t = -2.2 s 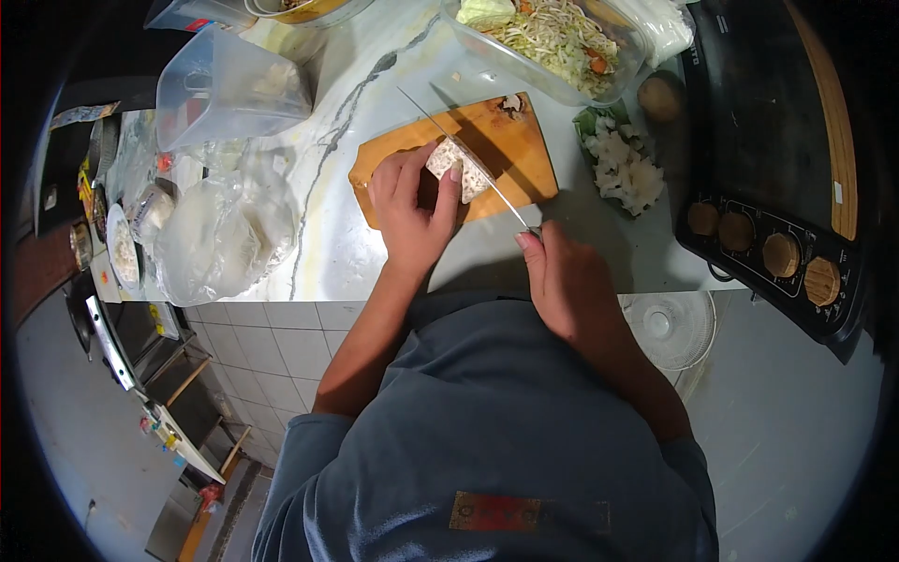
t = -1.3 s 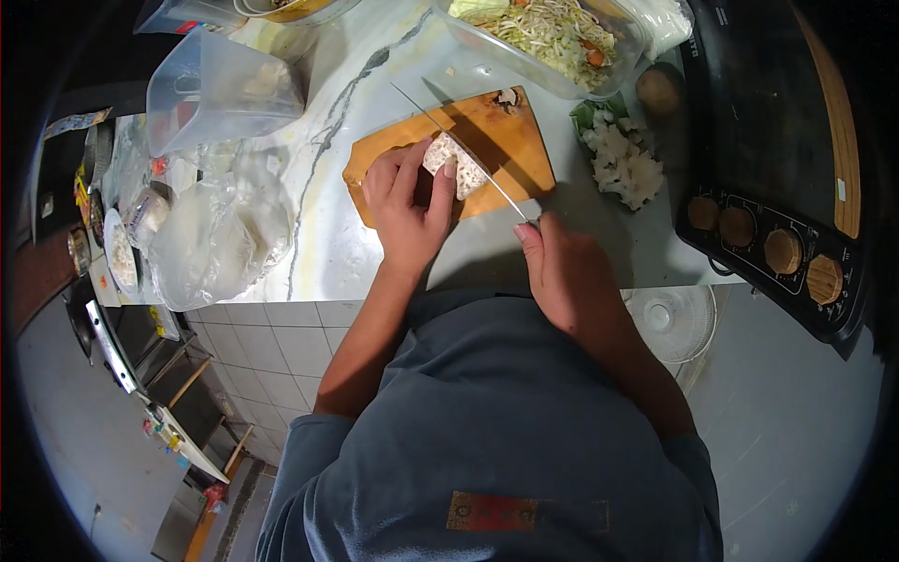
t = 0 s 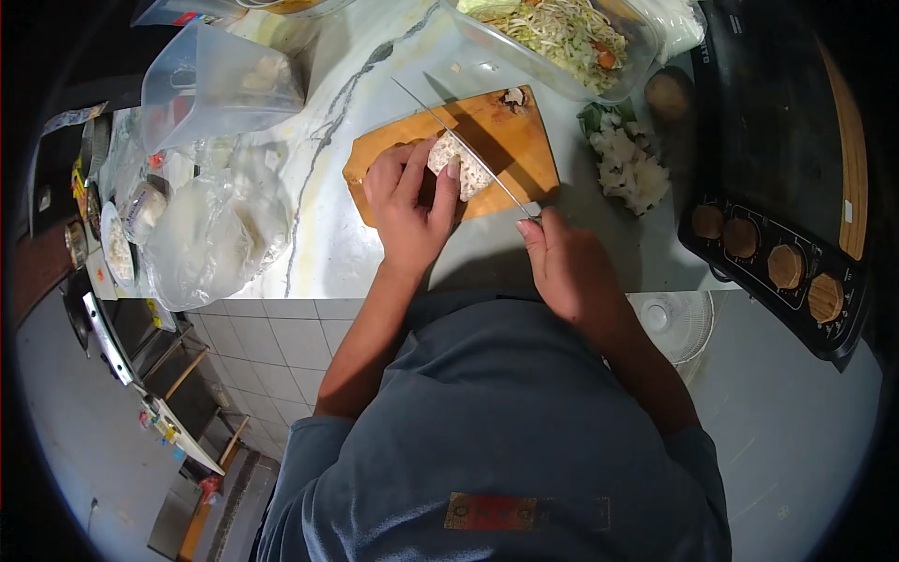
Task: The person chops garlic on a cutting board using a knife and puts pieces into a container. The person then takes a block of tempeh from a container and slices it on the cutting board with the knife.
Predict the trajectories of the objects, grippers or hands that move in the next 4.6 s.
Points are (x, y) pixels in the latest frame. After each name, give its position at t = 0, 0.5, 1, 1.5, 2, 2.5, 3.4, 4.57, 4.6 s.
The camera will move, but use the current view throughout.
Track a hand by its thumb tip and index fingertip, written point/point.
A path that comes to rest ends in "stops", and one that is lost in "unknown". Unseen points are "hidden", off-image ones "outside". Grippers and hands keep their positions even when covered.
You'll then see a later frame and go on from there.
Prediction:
kitchen knife: (482, 164) (481, 163) (479, 163) (478, 163) (477, 160) (478, 163) (503, 162) (541, 140) (535, 137)
tempeh slice: hidden hidden hidden hidden hidden (476, 154) (505, 160) (536, 125) (536, 125)
left hand: (450, 169)/(436, 142) (451, 170)/(436, 141) (444, 170)/(431, 137) (444, 171)/(427, 134) (444, 171)/(425, 131) (449, 172)/(426, 132) (453, 175)/(429, 136) (468, 190)/(431, 138) (471, 194)/(431, 138)
right hand: (519, 226)/(542, 237) (516, 223)/(538, 234) (513, 221)/(534, 231) (511, 221)/(532, 231) (510, 219)/(530, 229) (506, 217)/(526, 226) (533, 225)/(554, 233) (567, 204)/(588, 208) (566, 200)/(588, 201)

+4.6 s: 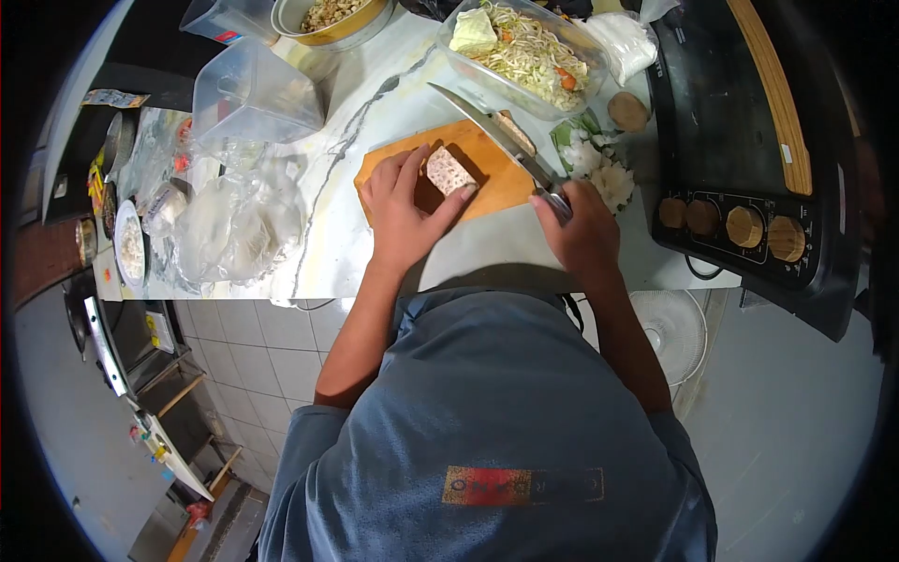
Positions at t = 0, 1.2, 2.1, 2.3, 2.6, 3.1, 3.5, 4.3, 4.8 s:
kitchen knife: (513, 149) (465, 178) (463, 174) stops
left hand: (460, 195)/(428, 149) (443, 182)/(427, 157) (444, 169)/(431, 157) stops
right hand: (541, 200)/(561, 202) (497, 227)/(510, 238) (496, 224)/(513, 236) (496, 224)/(513, 237) (496, 224)/(513, 237) (494, 221)/(512, 234) (492, 220)/(510, 233) (490, 216)/(506, 230) (488, 216)/(504, 229)

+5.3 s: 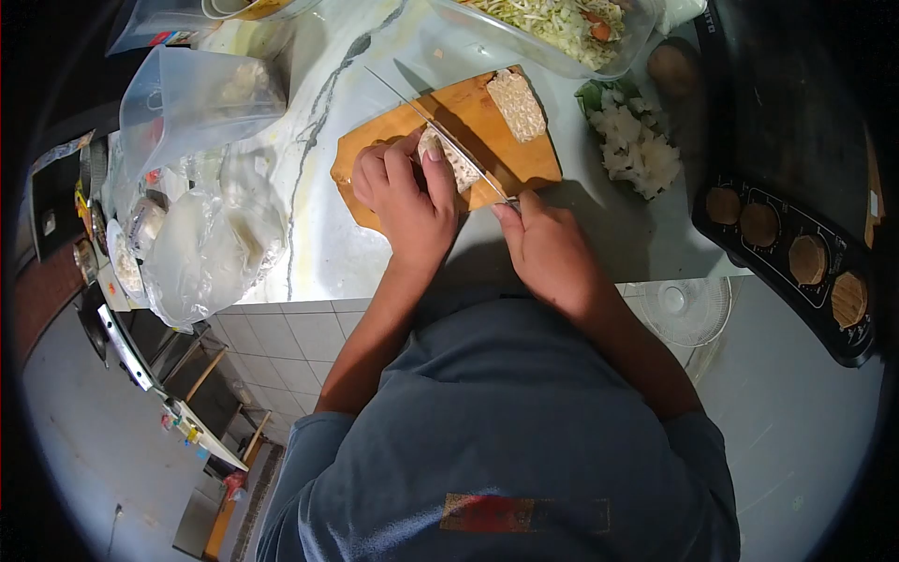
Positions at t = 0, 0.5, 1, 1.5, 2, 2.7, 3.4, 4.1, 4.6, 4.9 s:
kitchen knife: (459, 150) (460, 150) (459, 152) (460, 153) (474, 163) (491, 158) (520, 146) (599, 178) (549, 164) (532, 155)
tempeh slice: hidden (461, 145) (461, 145) (461, 145) (475, 157) (498, 164) (502, 137) (511, 100) stops
left hand: (430, 148)/(419, 138) (432, 151)/(419, 135) (430, 149)/(419, 140) (430, 148)/(419, 139) (432, 152)/(418, 139) (443, 158)/(415, 143) (494, 155)/(469, 154) (507, 102)/(473, 105) (459, 192)/(417, 135) (455, 208)/(428, 139)
right hand: (496, 205)/(515, 210) (493, 206)/(514, 212) (493, 205)/(514, 214) (492, 203)/(514, 212) (507, 216)/(533, 224) (543, 229)/(569, 233) (548, 220)/(583, 222) (613, 257)/(627, 264) (571, 232)/(587, 236) (561, 223)/(576, 234)

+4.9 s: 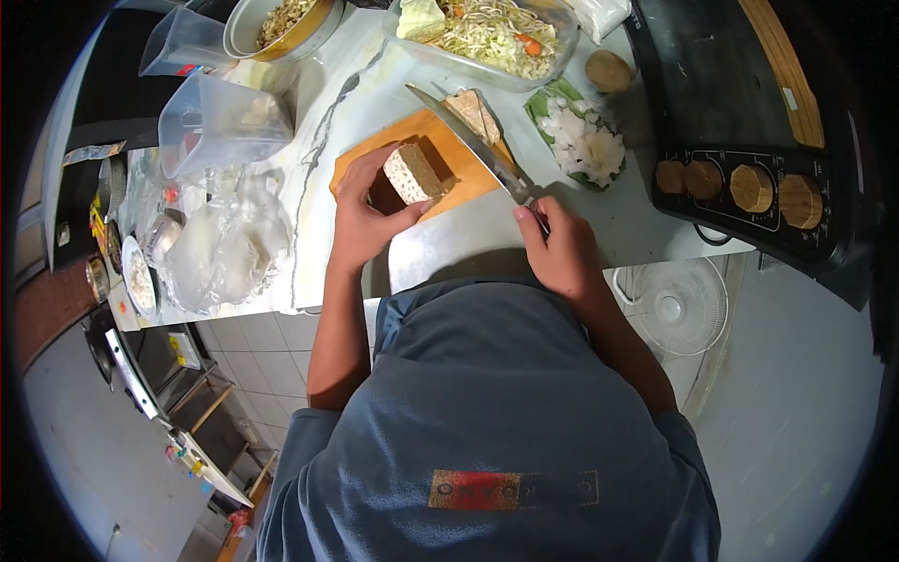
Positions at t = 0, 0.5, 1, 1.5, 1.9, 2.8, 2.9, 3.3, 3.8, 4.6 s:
kitchen knife: (489, 157) (454, 152) (435, 160) stops
left hand: (427, 203)/(403, 149) (433, 181)/(404, 142) (411, 162)/(404, 146) stops
right hand: (519, 210)/(536, 221) (489, 207)/(503, 222) (473, 213)/(487, 225) stops

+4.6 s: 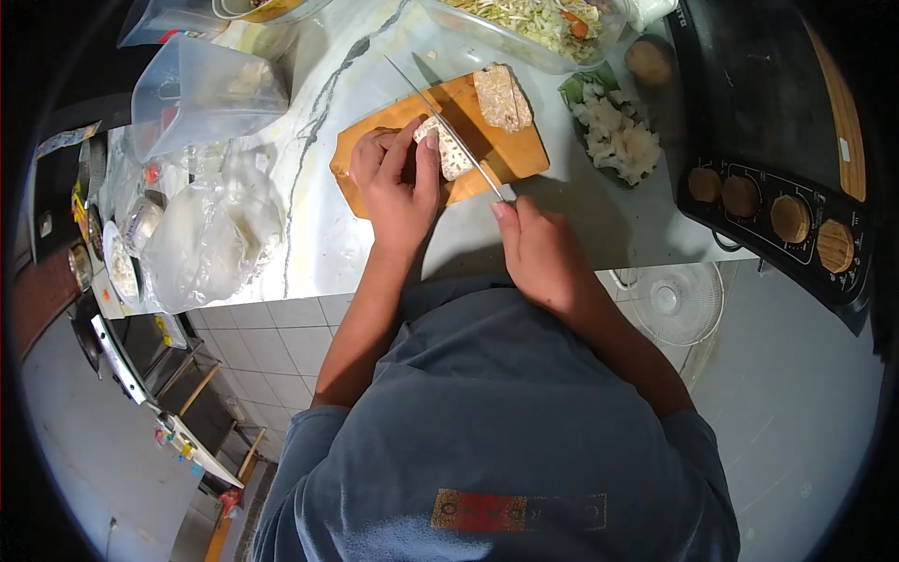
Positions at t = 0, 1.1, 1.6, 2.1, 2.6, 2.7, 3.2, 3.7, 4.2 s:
kitchen knife: (462, 146) (461, 147) (461, 147) (458, 148) (472, 148) (472, 142) (497, 134) (523, 134) (591, 165)
tempeh slice: hidden (460, 139) (460, 139) (460, 139) (478, 145) (474, 141) (489, 125) (512, 118) (480, 87)
left hand: (431, 142)/(422, 126) (429, 142)/(418, 126) (430, 143)/(418, 127) (429, 144)/(416, 130) (421, 139)/(411, 131) (424, 135)/(410, 127) (478, 133)/(458, 141) (507, 132)/(483, 129) (477, 88)/(456, 94)
right hand: (496, 205)/(512, 224) (494, 202)/(507, 221) (490, 200)/(506, 216) (488, 199)/(507, 212) (514, 210)/(539, 220) (517, 206)/(544, 214) (528, 197)/(561, 199) (548, 197)/(584, 201) (606, 236)/(629, 240)

